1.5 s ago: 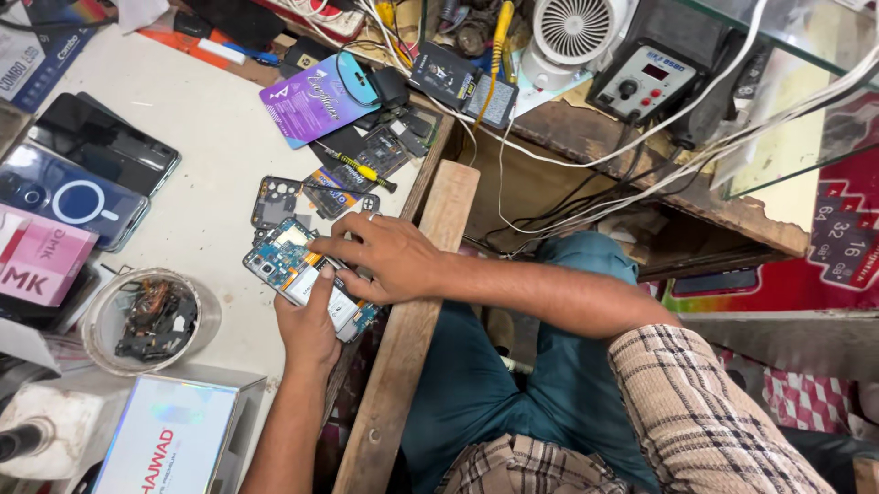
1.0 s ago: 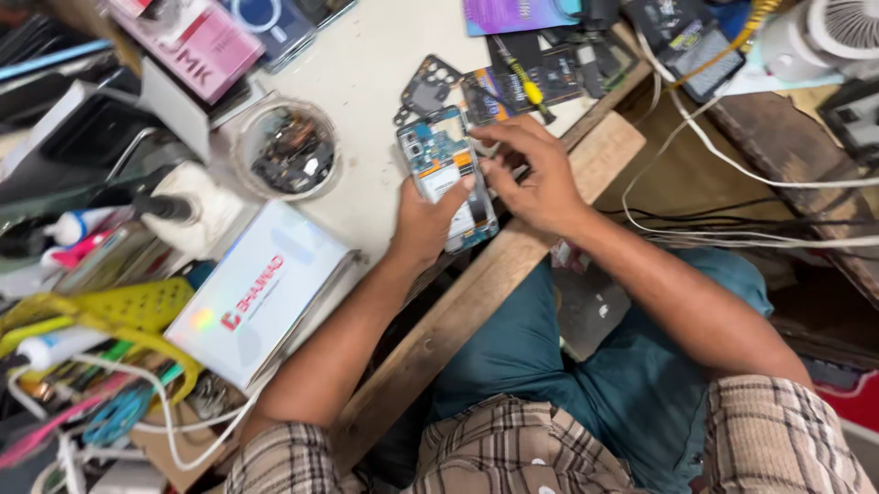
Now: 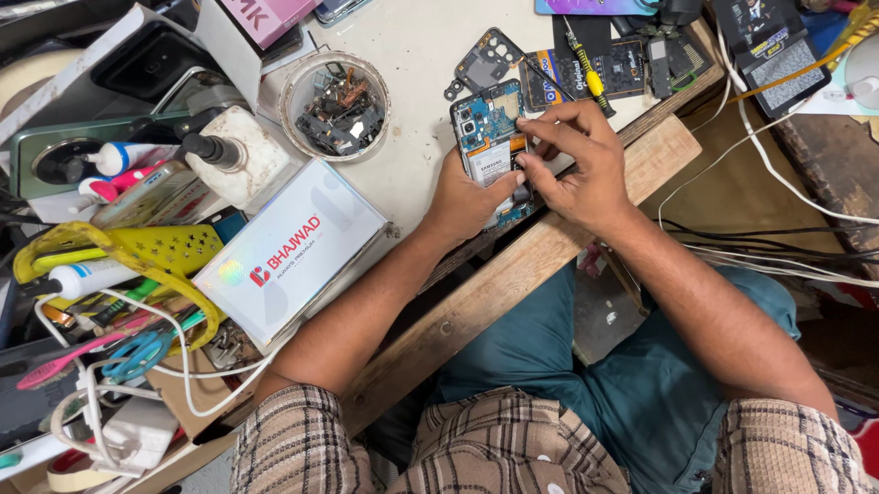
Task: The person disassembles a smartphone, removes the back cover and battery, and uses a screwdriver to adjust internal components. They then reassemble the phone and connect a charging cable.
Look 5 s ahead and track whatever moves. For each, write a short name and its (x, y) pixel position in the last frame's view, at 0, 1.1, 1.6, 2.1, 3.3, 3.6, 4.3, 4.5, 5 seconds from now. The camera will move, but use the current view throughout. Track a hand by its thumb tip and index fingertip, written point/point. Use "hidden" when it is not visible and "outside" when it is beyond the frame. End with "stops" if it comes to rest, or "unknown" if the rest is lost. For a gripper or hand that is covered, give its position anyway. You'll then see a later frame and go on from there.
left hand: (519, 175)/(513, 145) (507, 162)/(509, 133) (522, 174)/(522, 155) stops
right hand: (524, 158)/(523, 125) (531, 167)/(548, 166) (528, 148)/(551, 120) (525, 146)/(537, 114) (522, 141)/(529, 119) stops

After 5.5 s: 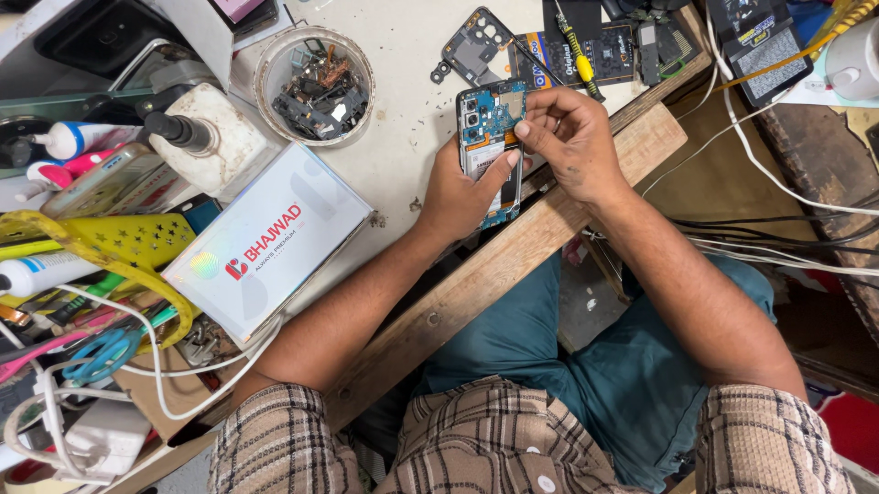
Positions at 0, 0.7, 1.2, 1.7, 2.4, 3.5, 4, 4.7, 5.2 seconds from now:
right hand: (519, 125)/(522, 110) (516, 127)/(522, 112) (513, 127)/(520, 114) (516, 123)/(521, 112) (515, 122)/(523, 114) (521, 120)/(521, 109) (519, 121)/(523, 112) (522, 120)/(531, 100) (516, 128)/(539, 61)

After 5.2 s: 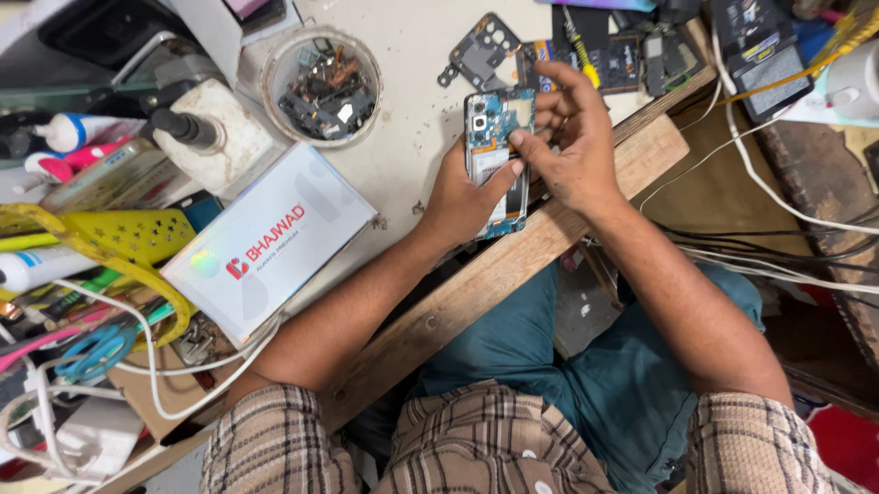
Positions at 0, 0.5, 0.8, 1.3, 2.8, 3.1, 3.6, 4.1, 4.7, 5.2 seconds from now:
opened smartphone with exposed blue circuit board: (499, 162) (501, 162) (489, 150) (471, 161) (771, 383) (792, 318) (651, 322) (695, 206) (524, 125) (506, 110)
white charging cable bunch: (772, 266) (772, 266) (772, 266) (742, 247) (643, 342) (757, 402) (798, 411) (671, 316) (653, 305) (644, 295)
left hand: (517, 165)/(512, 138) (522, 164)/(515, 133) (504, 152)/(503, 127) (448, 129)/(501, 112) (738, 359)/(825, 373) (796, 286)/(859, 302) (679, 306)/(695, 307) (673, 168)/(757, 150) (493, 90)/(550, 62) (500, 99)/(514, 37)
right hand: (518, 134)/(541, 68) (518, 136)/(535, 84) (557, 125)/(588, 40) (746, 253)/(756, 262) (656, 466)/(661, 405) outside outside (780, 331)/(737, 293) (570, 209)/(554, 220) (562, 193)/(553, 204)

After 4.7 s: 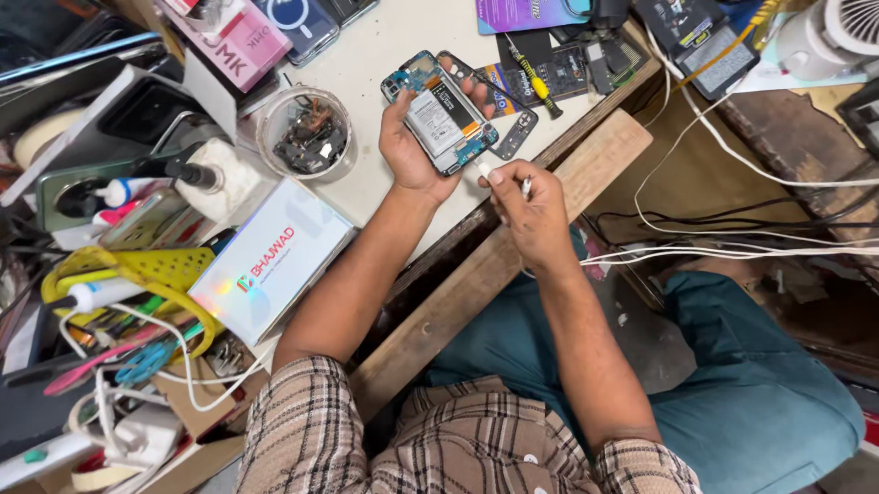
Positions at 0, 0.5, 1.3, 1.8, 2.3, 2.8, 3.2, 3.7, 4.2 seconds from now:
opened smartphone with exposed blue circuit board: (439, 114) (423, 105) (432, 105) (433, 98) (421, 99) (418, 107) (435, 107) (443, 108) (445, 117)
white charging cable bunch: (618, 257) (588, 224) (604, 227) (602, 225) (696, 200) (673, 223) (691, 214) (704, 217) (692, 212)
left hand: (403, 91)/(447, 59) (409, 96)/(419, 48) (420, 97)/(429, 44) (464, 119)/(448, 50) (425, 113)/(441, 70) (397, 109)/(428, 69) (418, 121)/(442, 69) (454, 131)/(448, 68) (470, 144)/(458, 63)
right hand: (493, 174)/(485, 187) (494, 165)/(490, 178) (496, 171)/(493, 184) (493, 174)/(490, 184) (521, 153)/(546, 136) (443, 200)/(467, 145) (457, 184)/(460, 148) (474, 182)/(483, 156) (469, 193)/(474, 163)

